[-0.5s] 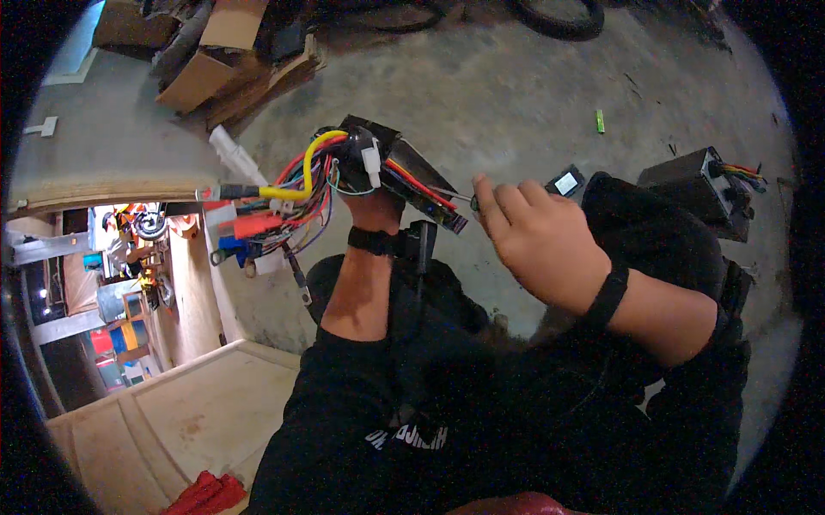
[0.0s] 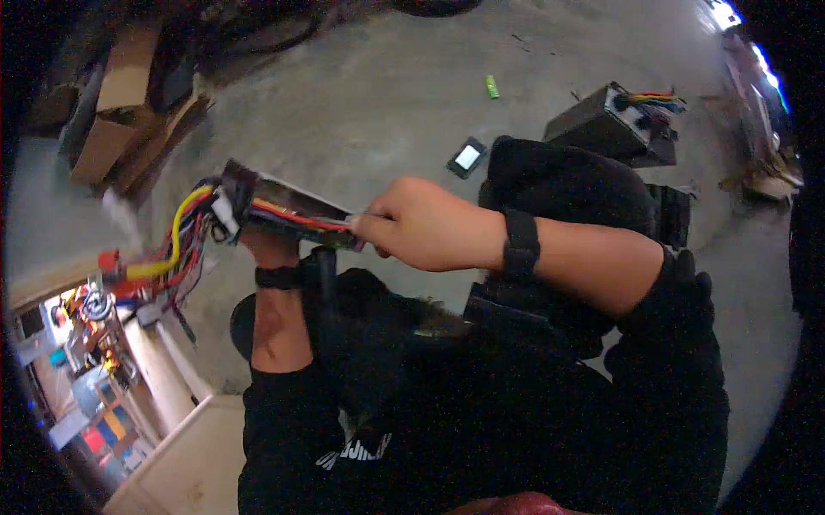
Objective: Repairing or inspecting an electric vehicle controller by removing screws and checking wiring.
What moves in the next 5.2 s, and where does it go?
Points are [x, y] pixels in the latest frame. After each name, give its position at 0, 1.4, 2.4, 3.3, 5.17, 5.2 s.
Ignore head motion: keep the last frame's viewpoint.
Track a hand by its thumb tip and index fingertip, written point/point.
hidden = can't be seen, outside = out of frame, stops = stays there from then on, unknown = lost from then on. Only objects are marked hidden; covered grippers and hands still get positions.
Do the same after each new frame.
open controller with circuit board and colored wire harness: [277, 212] [247, 254] [245, 236] [293, 198] [270, 149] [280, 142]
left hand: [237, 195]/[255, 184] [215, 225]/[224, 212] [215, 206]/[227, 196] [237, 190]/[259, 180] [254, 181]/[260, 160] [264, 181]/[270, 160]
right hand: [359, 221]/[385, 236] [443, 210]/[448, 201] [291, 193]/[290, 165] [369, 230]/[365, 169] [337, 113]/[295, 124] [344, 104]/[302, 114]

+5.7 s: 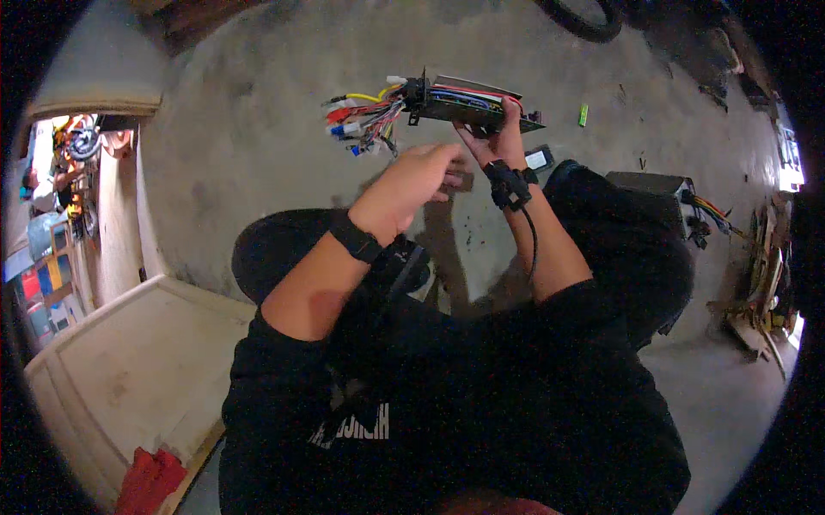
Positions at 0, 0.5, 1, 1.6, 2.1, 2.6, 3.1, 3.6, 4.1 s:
open controller with circuit board and colored wire harness: [462, 103] [455, 175] [461, 172] [531, 199] stops
flat black smartphone: [676, 315] [676, 315] [676, 315] [676, 315] [676, 315] [676, 315] [676, 315] [665, 310] [712, 281]
left hand: [453, 142]/[466, 154] [411, 117]/[435, 135] [377, 85]/[435, 87] [368, 35]/[428, 40] [397, 83]/[446, 71] [515, 145]/[522, 72] [457, 132]/[459, 119] [435, 166]/[431, 152] [461, 159]/[456, 148]
right hand: [509, 97]/[485, 98] [482, 161]/[466, 170] [485, 153]/[471, 154] [386, 113]/[397, 47] [511, 41]/[453, 39] [479, 86]/[425, 102] [689, 280]/[693, 276] [651, 311]/[661, 323] [708, 296]/[715, 284]

